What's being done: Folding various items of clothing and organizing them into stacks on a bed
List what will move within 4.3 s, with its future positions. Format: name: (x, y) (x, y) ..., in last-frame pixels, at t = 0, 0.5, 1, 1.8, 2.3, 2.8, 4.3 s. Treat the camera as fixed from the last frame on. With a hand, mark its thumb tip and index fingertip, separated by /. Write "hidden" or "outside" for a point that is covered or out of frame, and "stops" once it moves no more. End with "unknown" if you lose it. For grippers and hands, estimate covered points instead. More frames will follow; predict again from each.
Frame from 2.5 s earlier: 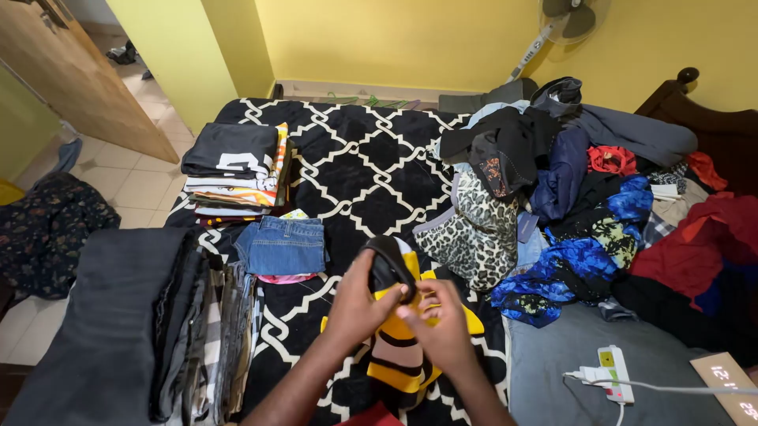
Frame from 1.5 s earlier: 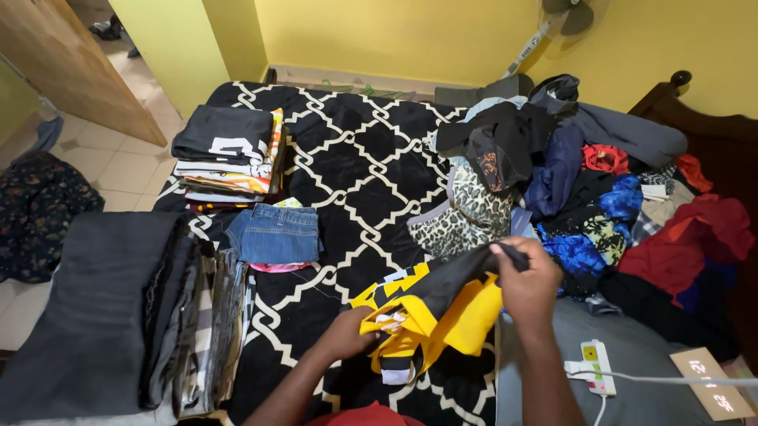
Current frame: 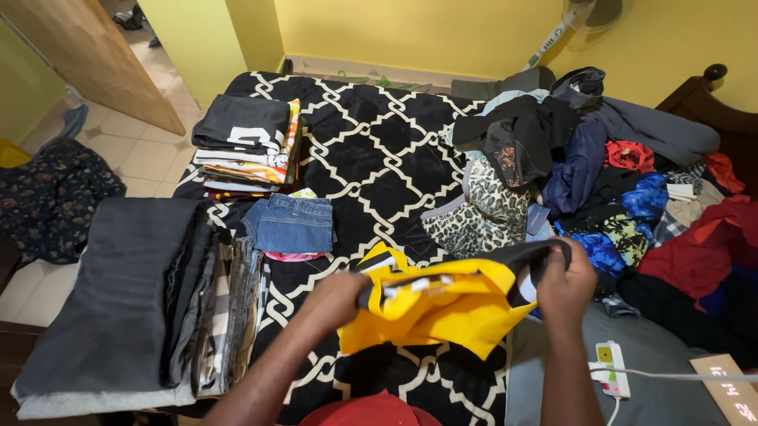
yellow jersey with black and white stripes: (436, 302) (443, 278) (441, 278) (442, 283) (421, 281) (388, 333) (380, 319)
left hand: (352, 307)/(368, 293) (345, 316)/(344, 285) (421, 356)/(416, 318) (401, 309)/(399, 303) (273, 256)/(270, 249) (301, 284)/(299, 298) (375, 296)/(363, 258)
right hand: (558, 251)/(547, 245) (578, 206)/(560, 195) (526, 206)/(515, 199) (530, 213)/(518, 205) (581, 220)/(568, 210) (525, 301)/(530, 295) (411, 294)/(394, 267)

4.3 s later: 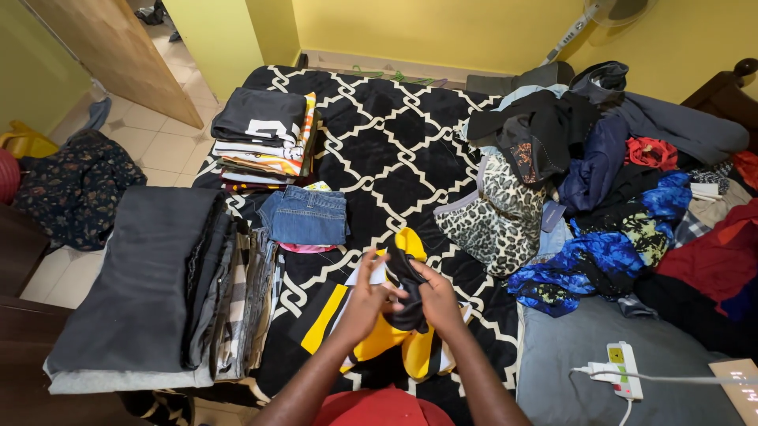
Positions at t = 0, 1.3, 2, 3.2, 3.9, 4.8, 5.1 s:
yellow jersey with black and white stripes: (391, 310) (437, 219) (408, 228) (460, 181) (440, 109) (398, 273) (398, 270)
left hand: (387, 287)/(376, 250) (470, 140)/(477, 99) (429, 156)/(438, 117) (308, 82)/(259, 92) outside (311, 357)/(339, 345) (354, 352)/(371, 336)
right hand: (423, 286)/(406, 260) (500, 201)/(517, 180) (423, 268)/(427, 254) outside (699, 85)/(691, 64) (516, 361)/(501, 358) (507, 341)/(493, 333)

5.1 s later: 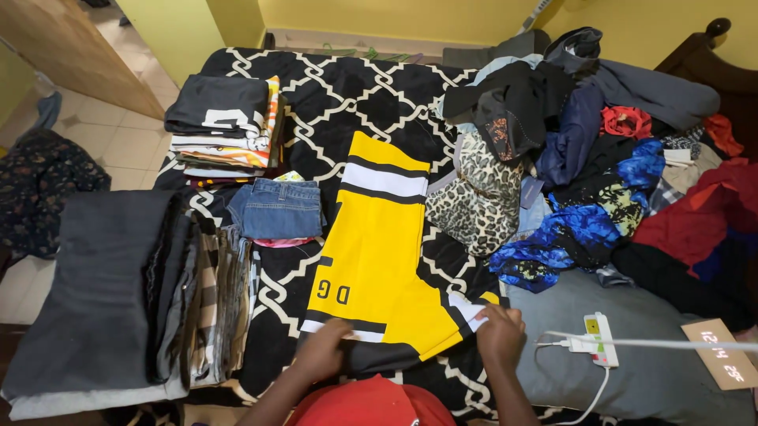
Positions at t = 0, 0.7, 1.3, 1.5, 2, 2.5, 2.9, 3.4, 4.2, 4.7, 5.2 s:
yellow jersey with black and white stripes: (379, 263) (365, 255) (369, 253) (372, 253) (375, 252) (373, 253) (373, 253) (372, 255) (376, 270) (378, 259) (376, 259)
left hand: (339, 349)/(355, 332) (378, 359)/(385, 367) (328, 290)/(336, 292) (338, 266)/(338, 262) (342, 271)/(336, 264) (380, 339)/(381, 341) (316, 338)/(297, 334) (318, 354)/(315, 356) (327, 311)/(333, 287) (337, 305)/(324, 298) (335, 323)/(327, 326)
right hand: (491, 325)/(477, 319) (367, 351)/(356, 329) (382, 348)/(377, 340) (382, 353)/(377, 349) (387, 338)/(381, 340) (416, 279)/(418, 274) (415, 336)/(388, 308) (397, 351)/(370, 329) (414, 341)/(403, 337) (413, 315)/(422, 304) (409, 317)/(423, 290)

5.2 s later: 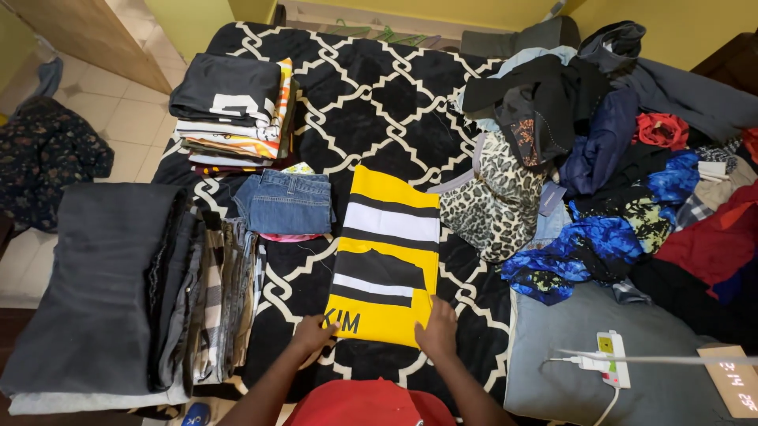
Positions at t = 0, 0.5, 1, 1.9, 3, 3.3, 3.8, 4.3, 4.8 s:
yellow jersey with black and white stripes: (385, 260) (388, 260) (383, 327) (392, 296) (386, 332) (390, 330) (380, 301) (306, 59) (228, 90)
left hand: (340, 323)/(331, 324) (336, 306)/(328, 314) (379, 347)/(383, 353) (346, 311)/(338, 314) (350, 320)/(357, 319) (354, 321)/(363, 311) (365, 281)/(366, 270) (279, 35)/(282, 39) (218, 107)/(211, 108)
right hand: (417, 322)/(432, 296) (397, 329)/(382, 307) (403, 380)/(382, 374) (427, 321)/(445, 300) (421, 355)/(417, 341) (424, 353)/(421, 341) (419, 327)/(413, 328) (425, 329)/(420, 325) (429, 359)/(430, 349)

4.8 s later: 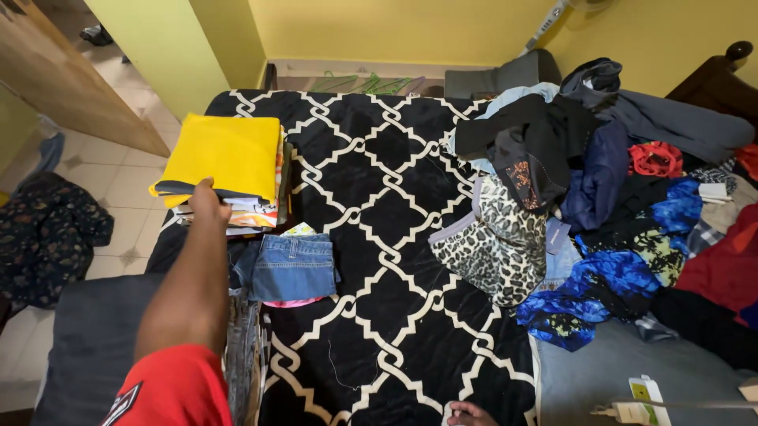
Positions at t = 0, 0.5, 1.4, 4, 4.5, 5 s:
red football jersey with white stripes: (722, 260) (722, 260) (722, 260) outside outside outside
left hand: (213, 180)/(206, 180) (200, 196)/(189, 213) (253, 186)/(221, 171) unknown
right hand: (449, 418)/(449, 405) (455, 413)/(447, 404) (457, 414)/(450, 413) (667, 278)/(679, 278) (698, 279)/(706, 282) outside

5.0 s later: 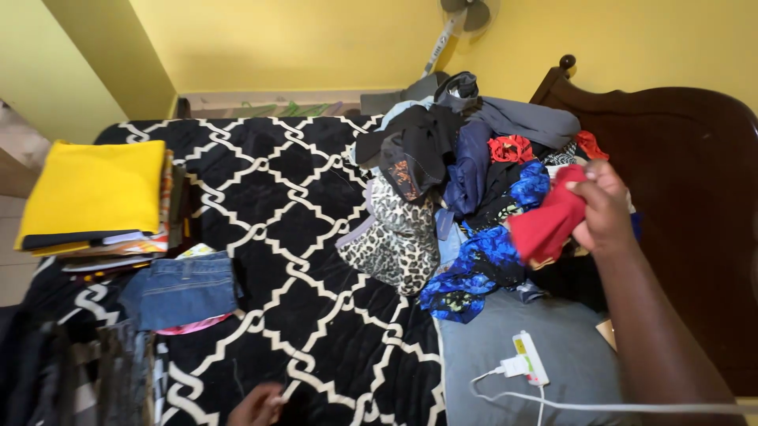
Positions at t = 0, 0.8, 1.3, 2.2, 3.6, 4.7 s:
red football jersey with white stripes: (551, 219) (283, 353) (282, 343) (267, 340) (283, 410) (294, 408)
left hand: (281, 391)/(286, 381) (267, 310)/(269, 331) (236, 280)/(253, 288) (163, 375)/(163, 374) (193, 396)/(205, 384) (189, 424)/(187, 425)
right hand: (570, 186)/(587, 178) (440, 277)/(431, 252) outside (374, 311)/(370, 297) (362, 342)/(370, 338) (402, 385)/(414, 376)

